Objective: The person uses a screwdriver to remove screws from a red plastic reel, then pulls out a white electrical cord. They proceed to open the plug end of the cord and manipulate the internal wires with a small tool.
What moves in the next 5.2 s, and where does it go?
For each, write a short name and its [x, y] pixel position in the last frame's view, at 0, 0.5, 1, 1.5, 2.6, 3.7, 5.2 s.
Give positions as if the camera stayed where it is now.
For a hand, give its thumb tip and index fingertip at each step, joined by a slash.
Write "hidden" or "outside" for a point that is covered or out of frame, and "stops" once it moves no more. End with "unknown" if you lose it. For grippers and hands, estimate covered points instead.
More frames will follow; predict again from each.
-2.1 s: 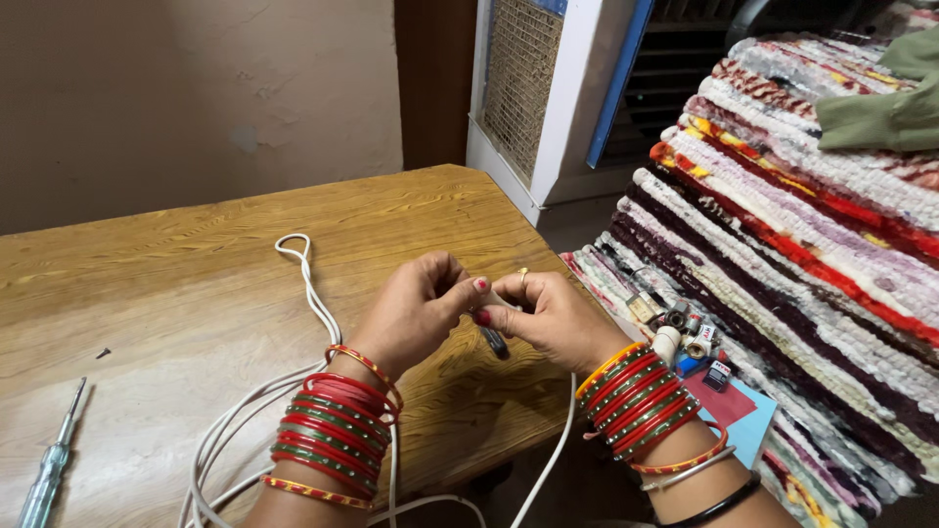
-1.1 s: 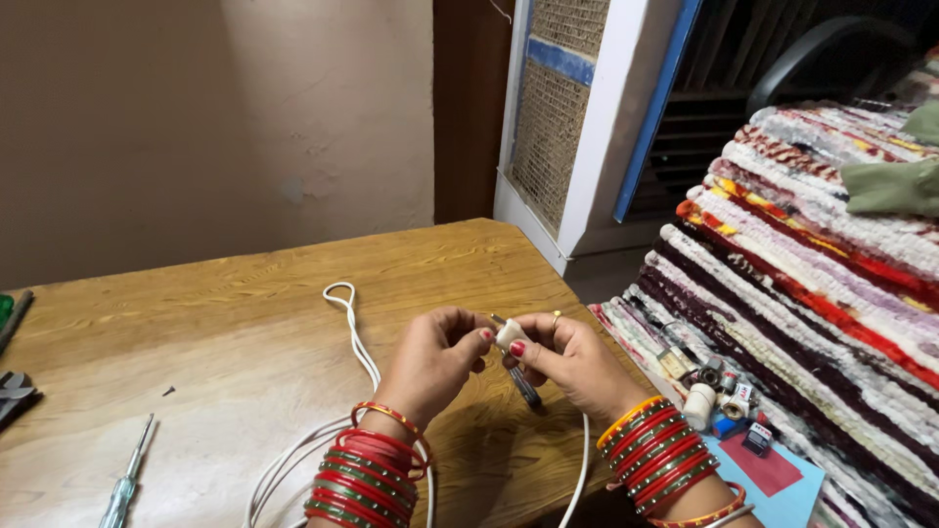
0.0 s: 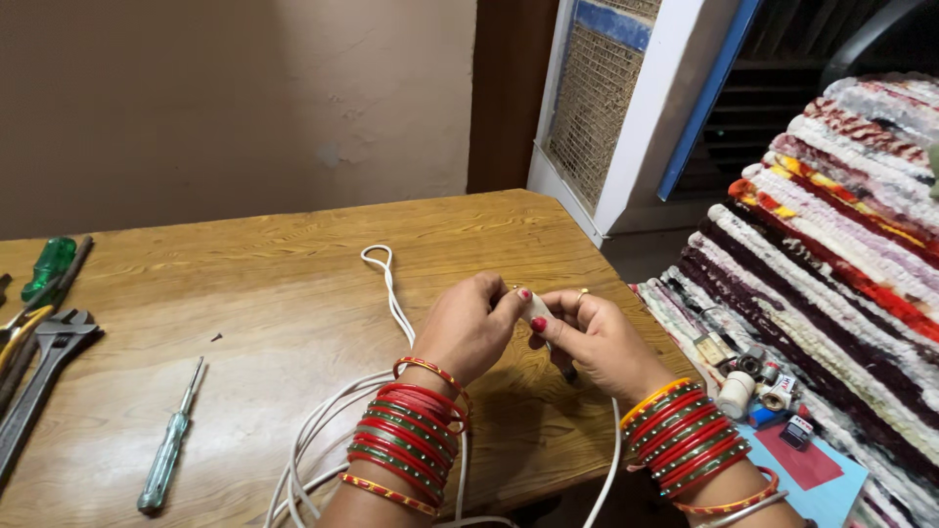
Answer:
white two-pin plug with cord: [536, 308] [513, 301] [518, 302] [514, 316] [556, 301] [606, 286] [590, 289]
black-handled screwdriver: [566, 370] [566, 370] [566, 370] [566, 370] [566, 370] [544, 337] [482, 312]
left hand: [523, 291]/[505, 308] [496, 282]/[484, 315] [504, 281]/[494, 283] [507, 291]/[487, 303] [492, 297]/[492, 304] [536, 346]/[522, 330] [475, 318]/[464, 311]
right hand: [537, 319]/[526, 311] [514, 314]/[506, 301] [516, 315]/[510, 299] [512, 329]/[497, 311] [563, 313]/[549, 295] [627, 273]/[597, 274] [602, 270]/[564, 281]

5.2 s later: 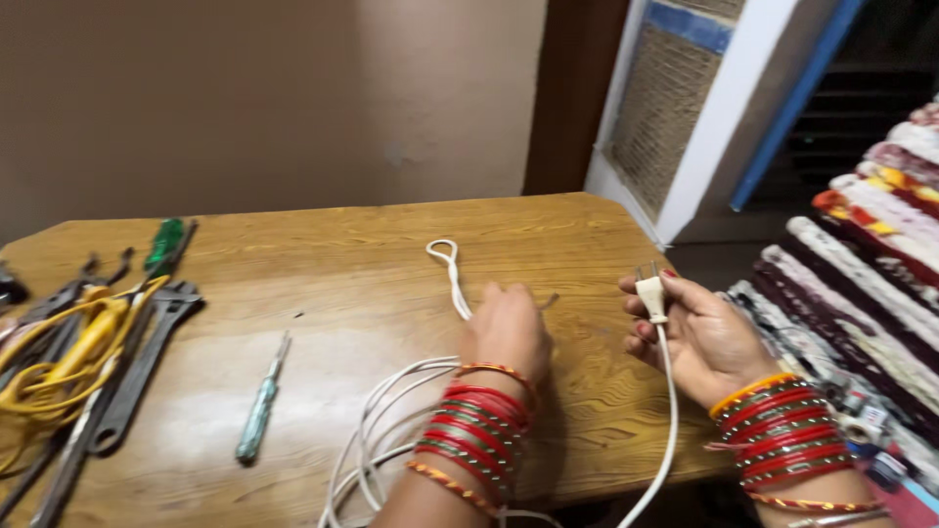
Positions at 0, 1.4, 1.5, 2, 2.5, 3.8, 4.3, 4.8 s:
white two-pin plug with cord: [651, 296] [648, 311] [655, 309] [673, 303] [673, 309] [667, 311] [658, 316] [663, 319]
clear green tester screwdriver: [264, 397] [547, 252] [606, 261] [640, 287] [644, 314] [659, 322] [695, 332] [687, 339]
black-handled screwdriver: [541, 311] [535, 363] [535, 363] hidden hidden hidden hidden hidden
left hand: [533, 316]/[522, 309] [530, 257]/[527, 253] [588, 271]/[588, 257] [622, 309]/[616, 287] [650, 332]/[638, 308] [643, 322]/[619, 337] [641, 337]/[622, 346] [630, 336]/[620, 327]
right hand: [666, 277]/[624, 286] [662, 281]/[627, 293] [671, 279]/[631, 288] [689, 268]/[656, 282] [690, 262]/[656, 288] [664, 272]/[645, 299] [659, 274]/[641, 304] [664, 274]/[642, 310]

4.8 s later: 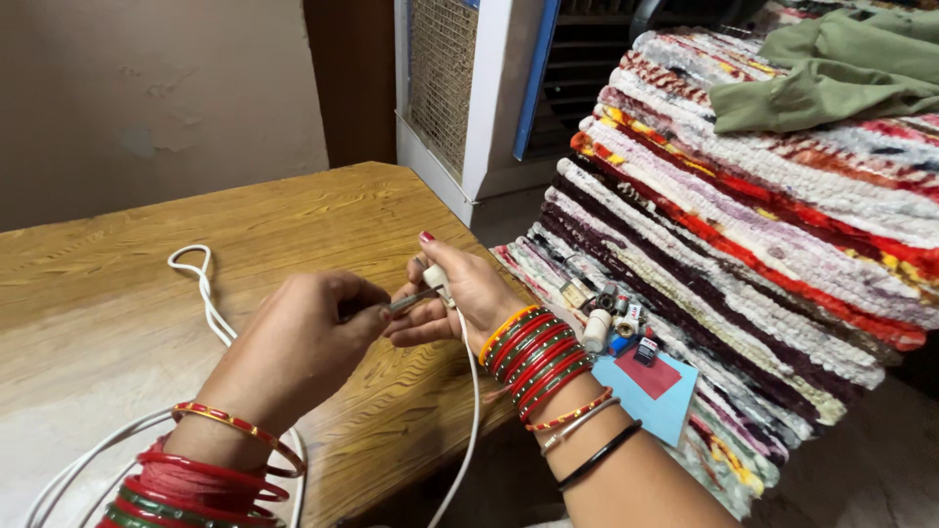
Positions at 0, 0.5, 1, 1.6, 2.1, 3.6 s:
white two-pin plug with cord: [437, 280] [447, 270] [427, 255] [429, 262] [429, 272] [443, 268]
clear green tester screwdriver: [393, 307] [412, 298] [383, 293] [408, 286] [391, 298] [393, 301]
left hand: [384, 309]/[383, 301] [414, 307]/[404, 295] [382, 299]/[365, 306] [400, 295]/[392, 291] [394, 303]/[393, 288] [392, 305]/[392, 288]
right hand: [430, 236]/[416, 276] [440, 227]/[422, 262] [429, 204]/[392, 245] [421, 221]/[406, 256] [425, 228]/[405, 267] [439, 219]/[416, 252]

